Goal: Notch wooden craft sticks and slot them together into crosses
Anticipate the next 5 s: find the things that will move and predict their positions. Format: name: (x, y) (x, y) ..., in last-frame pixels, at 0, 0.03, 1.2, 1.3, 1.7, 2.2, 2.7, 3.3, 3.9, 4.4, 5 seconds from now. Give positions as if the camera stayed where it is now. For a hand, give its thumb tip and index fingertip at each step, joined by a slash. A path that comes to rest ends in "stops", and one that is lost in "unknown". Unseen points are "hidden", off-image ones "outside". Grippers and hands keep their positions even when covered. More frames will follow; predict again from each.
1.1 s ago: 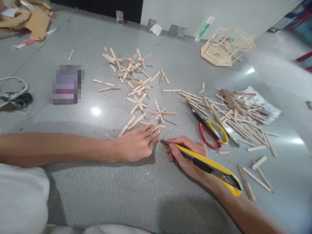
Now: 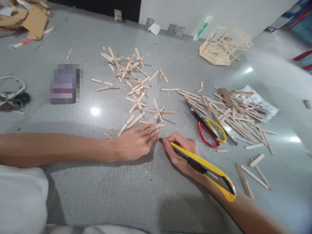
yellow utility knife: (201, 166) (201, 166) (202, 163) (202, 164) (202, 162) (202, 162) (199, 170) (203, 170) (218, 166) (252, 222) (188, 176)
notched wooden craft stick: (160, 141) (160, 141) (160, 142) (160, 142) (160, 142) (160, 142) (160, 141) (159, 141) (164, 142) (180, 158) (171, 118)
left hand: (150, 142)/(158, 135) (150, 143)/(158, 135) (150, 143)/(158, 135) (151, 143)/(158, 136) (151, 142)/(159, 135) (150, 143)/(158, 136) (150, 144)/(158, 136) (149, 143)/(157, 135) (155, 135)/(154, 140) (184, 146)/(178, 149) (178, 126)/(168, 134)
right hand: (162, 140)/(169, 150) (162, 141)/(169, 150) (164, 140)/(170, 150) (163, 140)/(170, 150) (163, 140)/(170, 150) (163, 140)/(170, 150) (162, 142)/(170, 151) (165, 143)/(173, 152) (183, 137)/(176, 135) (185, 170)/(178, 185) (171, 147)/(172, 147)

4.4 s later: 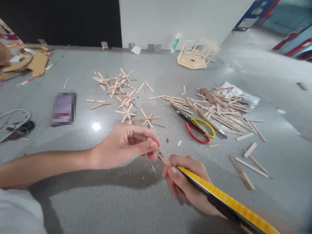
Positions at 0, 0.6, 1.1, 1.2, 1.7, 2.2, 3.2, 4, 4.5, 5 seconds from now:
yellow utility knife: (224, 203) (179, 174) (177, 172) (177, 172) (199, 169) (198, 158) (191, 161) (189, 164) (191, 163) (191, 159)
notched wooden craft stick: (162, 157) (147, 124) (164, 138) (164, 140) (164, 141) (149, 144) (146, 150) stops
left hand: (161, 145)/(159, 149) (152, 129)/(148, 137) (155, 143)/(157, 146) (155, 146)/(160, 146) (156, 146)/(155, 148) (150, 152)/(146, 145) (147, 157)/(156, 145) (151, 156)/(154, 148) stops
right hand: (167, 167)/(168, 184) (160, 149)/(162, 150) (159, 147)/(159, 149) (159, 148)/(159, 149) (172, 142)/(172, 137) (160, 145)/(162, 147) (154, 147)/(158, 152) (152, 144)/(160, 153) stops

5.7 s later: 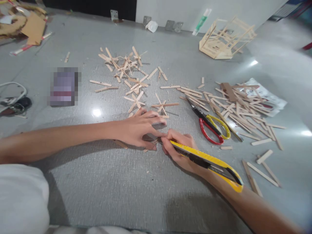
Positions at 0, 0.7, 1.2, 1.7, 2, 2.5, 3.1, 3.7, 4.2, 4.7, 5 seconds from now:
yellow utility knife: (205, 161) (214, 160) (208, 156) (208, 154) (208, 154) (208, 151) (208, 153) (207, 152) (207, 159) (209, 151) (208, 150)
notched wooden craft stick: (154, 142) (159, 140) (160, 138) (160, 138) (160, 138) (162, 139) stops
left hand: (156, 149)/(160, 143) (158, 138)/(155, 135) (150, 141)/(157, 137) (150, 141)/(156, 139) (149, 141)/(156, 140) (149, 143)/(160, 137) (146, 144)/(161, 138) (149, 144)/(160, 136) (150, 141)/(159, 134) stops
right hand: (161, 138)/(170, 149) (168, 137)/(175, 150) (166, 134)/(171, 146) (165, 134)/(172, 147) (166, 135)/(172, 146) (165, 133)/(172, 146) (166, 134)/(172, 146) stops

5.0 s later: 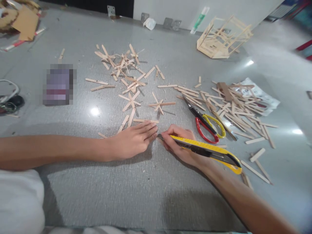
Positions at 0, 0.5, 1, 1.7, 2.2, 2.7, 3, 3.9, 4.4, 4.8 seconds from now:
yellow utility knife: (203, 150) (202, 150) (202, 156) (202, 149) (203, 153) (203, 151) (206, 156) (201, 156) (200, 159) (202, 155)
left hand: (147, 140)/(156, 134) (147, 140)/(156, 134) (148, 139)/(156, 133) (147, 141)/(156, 134) (147, 140)/(156, 134) (143, 136)/(155, 136) (147, 136)/(154, 137) (145, 140)/(146, 143) (146, 139)/(143, 144) (143, 140)/(143, 143)

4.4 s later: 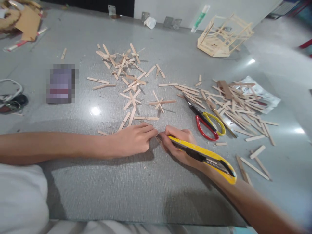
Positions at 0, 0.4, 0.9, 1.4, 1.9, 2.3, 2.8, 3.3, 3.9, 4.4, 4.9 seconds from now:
yellow utility knife: (200, 155) (201, 151) (210, 156) (214, 153) (207, 158) (201, 154) (199, 155) (199, 156) (199, 157) (197, 163) (200, 158)
notched wooden craft stick: (159, 137) (159, 140) (159, 144) (159, 139) (152, 138) stops
left hand: (146, 137)/(144, 142) (144, 137)/(144, 141) (149, 134)/(158, 135) (156, 156)/(151, 150) (150, 148)/(161, 135) (148, 147)/(161, 135) (152, 148)/(162, 135) (152, 148)/(161, 137) (152, 147)/(160, 137) (151, 146)/(159, 138) (150, 146)/(161, 136)
right hand: (160, 135)/(169, 146) (160, 133)/(170, 147) (169, 135)/(168, 134) (174, 133)/(170, 137) (161, 143)/(162, 148) (159, 138)/(160, 143) (158, 139)/(160, 146) (159, 138)/(163, 148) (158, 137)/(162, 147) (158, 139)/(164, 149) (159, 136)/(165, 147)

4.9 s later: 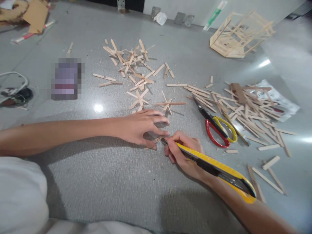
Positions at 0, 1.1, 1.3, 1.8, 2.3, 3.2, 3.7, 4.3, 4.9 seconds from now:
yellow utility knife: (213, 166) (206, 171) (205, 172) (209, 165) (206, 167) (211, 159) (218, 154) (211, 159) (219, 158)
notched wooden craft stick: (157, 140) (157, 141) (156, 141) (156, 140) (156, 140) (156, 140) (153, 144) (163, 144) (158, 145)
left hand: (156, 149)/(168, 139) (155, 148)/(164, 141) (155, 147)/(163, 141) (156, 147)/(167, 138) (155, 147)/(165, 139) (154, 147)/(167, 139) (160, 140)/(164, 133) (160, 131)/(160, 134) (163, 150)/(171, 135)
right hand: (166, 140)/(172, 151) (164, 142)/(168, 150) (165, 142)/(169, 150) (164, 140)/(168, 147) (163, 140)/(166, 147) (163, 138)/(170, 151) (176, 137)/(171, 136) (173, 143)/(174, 143) (171, 143)/(171, 145)

